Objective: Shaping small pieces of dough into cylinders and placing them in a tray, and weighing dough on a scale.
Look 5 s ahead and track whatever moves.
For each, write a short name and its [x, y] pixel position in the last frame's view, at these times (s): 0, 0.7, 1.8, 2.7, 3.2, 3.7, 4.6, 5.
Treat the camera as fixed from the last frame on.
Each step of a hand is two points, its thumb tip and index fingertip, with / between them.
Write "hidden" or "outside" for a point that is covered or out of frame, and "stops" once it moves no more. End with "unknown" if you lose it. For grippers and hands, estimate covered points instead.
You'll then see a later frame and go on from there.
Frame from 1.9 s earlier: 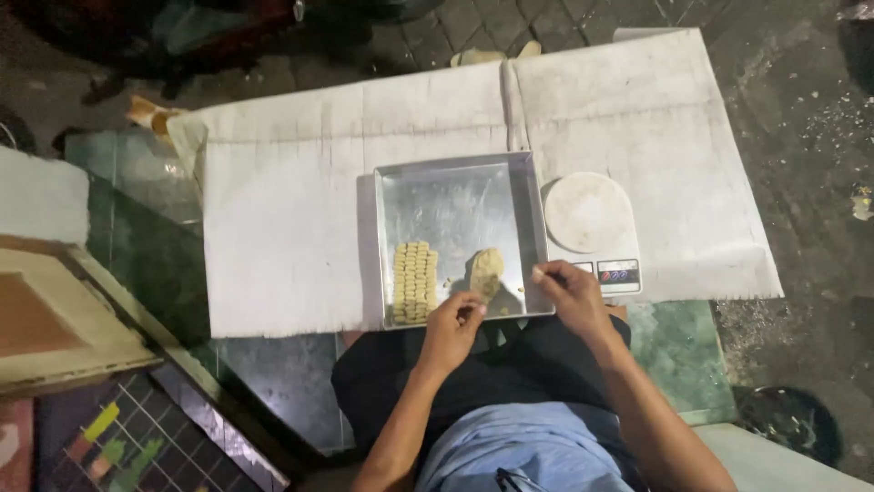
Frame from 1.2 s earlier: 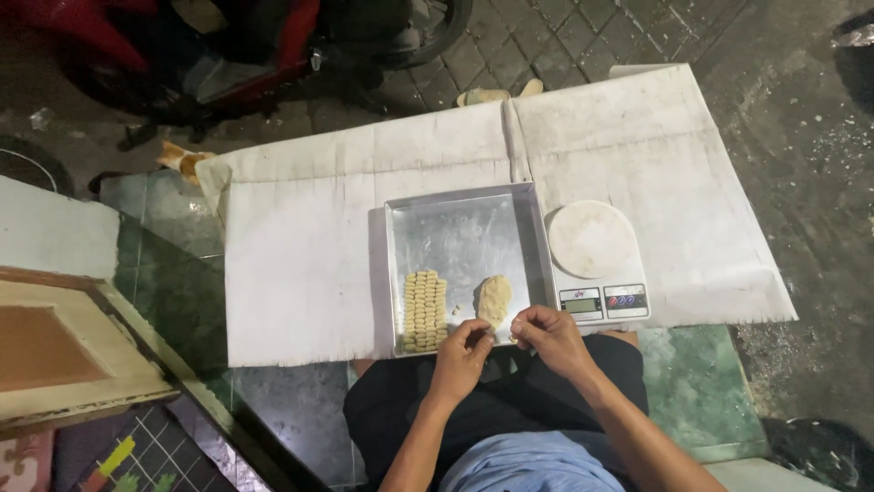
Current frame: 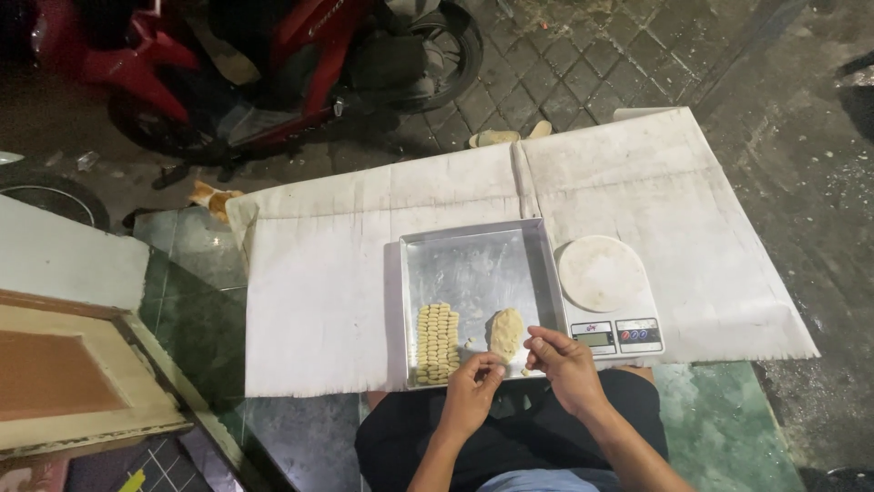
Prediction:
small dough piece: [529, 336] [526, 342] [517, 351] hidden hidden hidden hidden hidden
left hand: [501, 374]/[502, 365] [502, 371]/[501, 362] [501, 370]/[501, 361] [534, 366]/[526, 346] [502, 328]/[487, 305] [525, 333]/[510, 284] [544, 367]/[518, 298] [544, 376]/[516, 302]
right hand: [538, 344]/[529, 332] [536, 341]/[525, 341] [522, 358]/[520, 350] [525, 302]/[503, 296] [522, 308]/[520, 289] [550, 331]/[518, 302] [566, 305]/[526, 278] [559, 316]/[520, 286]

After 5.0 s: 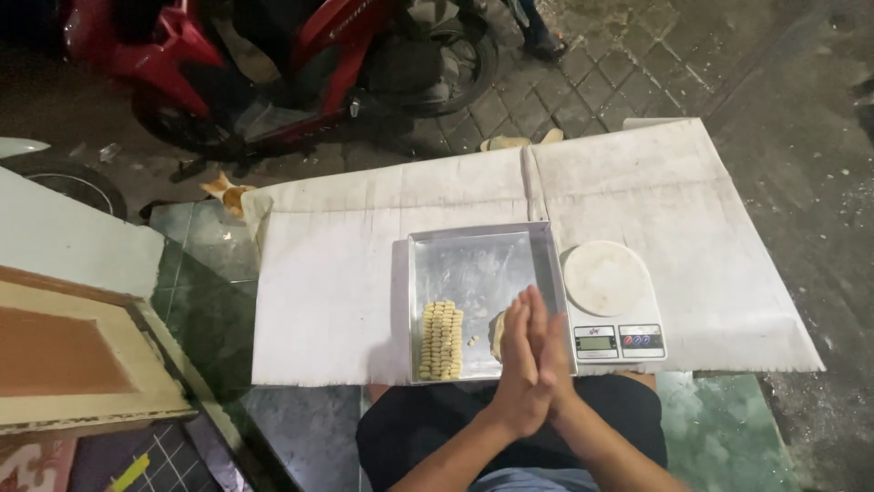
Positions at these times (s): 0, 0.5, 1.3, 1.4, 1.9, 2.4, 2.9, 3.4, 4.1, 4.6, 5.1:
left hand: [547, 373]/[523, 305] [540, 353]/[507, 297] [530, 364]/[504, 309] [551, 392]/[519, 322] [545, 371]/[517, 305] [532, 379]/[515, 309] [526, 382]/[511, 308] [452, 341]/[494, 308] [521, 362]/[528, 362] [524, 389]/[526, 389] [513, 396]/[505, 369]
right hand: [563, 322]/[527, 293] [548, 351]/[505, 330] [556, 356]/[505, 339] [570, 332]/[517, 310] [549, 325]/[508, 299] [550, 377]/[523, 330] [563, 328]/[545, 293] [544, 325]/[538, 288] [516, 361]/[521, 354] [511, 393]/[510, 372] [517, 393]/[509, 382]

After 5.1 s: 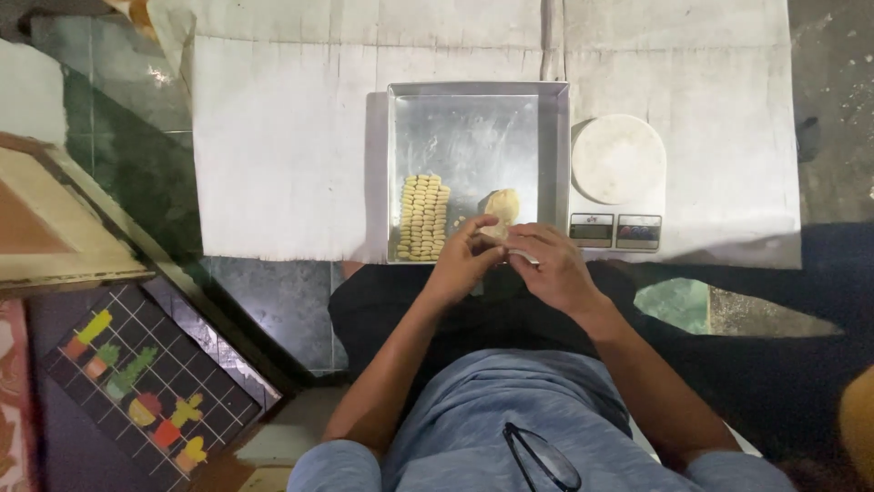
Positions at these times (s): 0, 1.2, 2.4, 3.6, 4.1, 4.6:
small dough piece: [494, 234] [442, 181] hidden hidden hidden hidden
left hand: [503, 253]/[497, 222] [478, 270]/[476, 250] [493, 250]/[485, 233] [485, 240]/[483, 234] [491, 228]/[492, 222] [493, 221]/[496, 217]
right hand: [509, 252]/[503, 242] [452, 184]/[448, 182] [499, 213]/[500, 203] [505, 215]/[502, 203] [506, 241]/[511, 236] [502, 236]/[510, 239]

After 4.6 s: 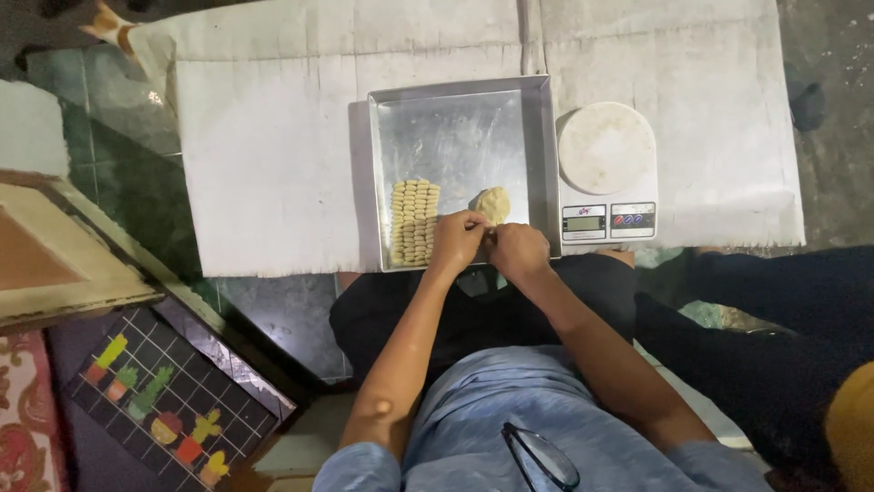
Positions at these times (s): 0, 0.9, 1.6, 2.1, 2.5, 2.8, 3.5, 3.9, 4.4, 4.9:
small dough piece: hidden [503, 241] [505, 241] [504, 235] [503, 234] [515, 220] [503, 229] [553, 181] [610, 126] [610, 126]
left hand: [484, 227]/[487, 222] [502, 231]/[503, 229] [504, 237]/[502, 229] [503, 227]/[502, 224] [507, 230]/[501, 218] [487, 219]/[488, 209] [485, 219]/[487, 203] [491, 223]/[488, 202] [469, 215]/[471, 203] [480, 217]/[480, 207]
right hand: [494, 242]/[503, 244] [504, 240]/[512, 226] [496, 253]/[496, 226] [509, 233]/[507, 226] [510, 241]/[507, 233] [525, 222]/[524, 219] [512, 238]/[502, 216] [533, 215]/[535, 204] [629, 162]/[636, 150] [624, 141]/[632, 129]

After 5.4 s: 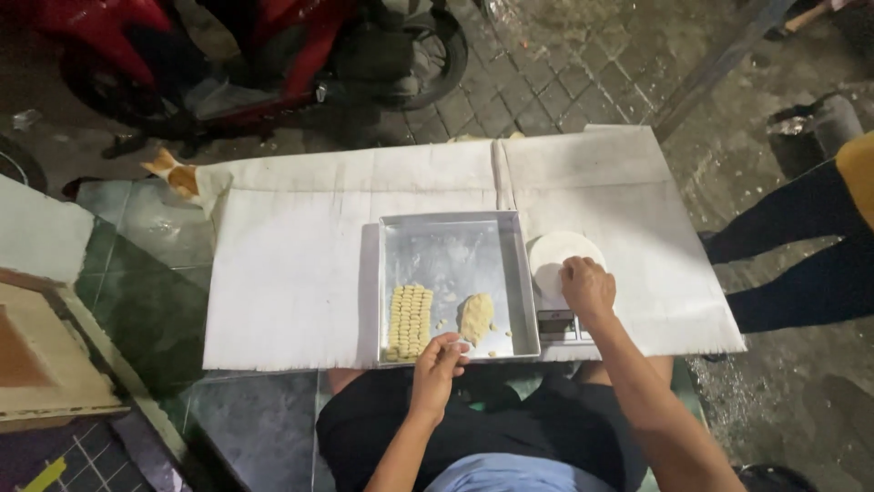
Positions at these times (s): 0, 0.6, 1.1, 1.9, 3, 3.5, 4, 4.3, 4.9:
small dough piece: hidden hidden [483, 347] [476, 346] [481, 325] hidden hidden hidden hidden
left hand: [455, 349]/[460, 338] [462, 344]/[467, 333] [477, 352]/[485, 344] [472, 357]/[472, 341] [486, 354]/[481, 335] [495, 363]/[498, 332] [458, 337]/[452, 305] [451, 334]/[451, 304] [473, 345]/[480, 312]
right hand: [568, 271]/[569, 269] [519, 323]/[510, 328] [484, 360]/[484, 352] [482, 372]/[482, 353] [493, 313]/[480, 298] [492, 304]/[478, 303] [472, 325]/[462, 303] [491, 330]/[478, 301] [529, 322]/[509, 277]

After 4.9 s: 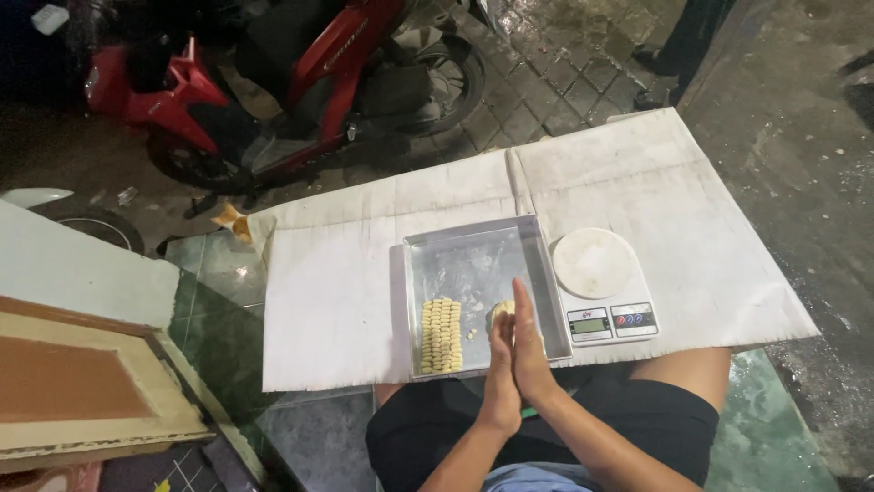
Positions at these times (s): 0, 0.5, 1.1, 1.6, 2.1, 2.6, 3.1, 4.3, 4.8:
left hand: [495, 345]/[504, 316] [495, 339]/[493, 309] [528, 352]/[503, 316] [521, 365]/[522, 312] [516, 351]/[511, 309] [504, 341]/[498, 297] [499, 336]/[490, 293] [489, 357]/[488, 305] [486, 344]/[476, 294]
right hand: [543, 315]/[525, 277] [499, 345]/[504, 307] [548, 334]/[522, 288] [545, 318]/[532, 280] [534, 316]/[517, 284] [511, 338]/[512, 300] [539, 344]/[519, 305] [519, 341]/[501, 309] [518, 357]/[498, 327]

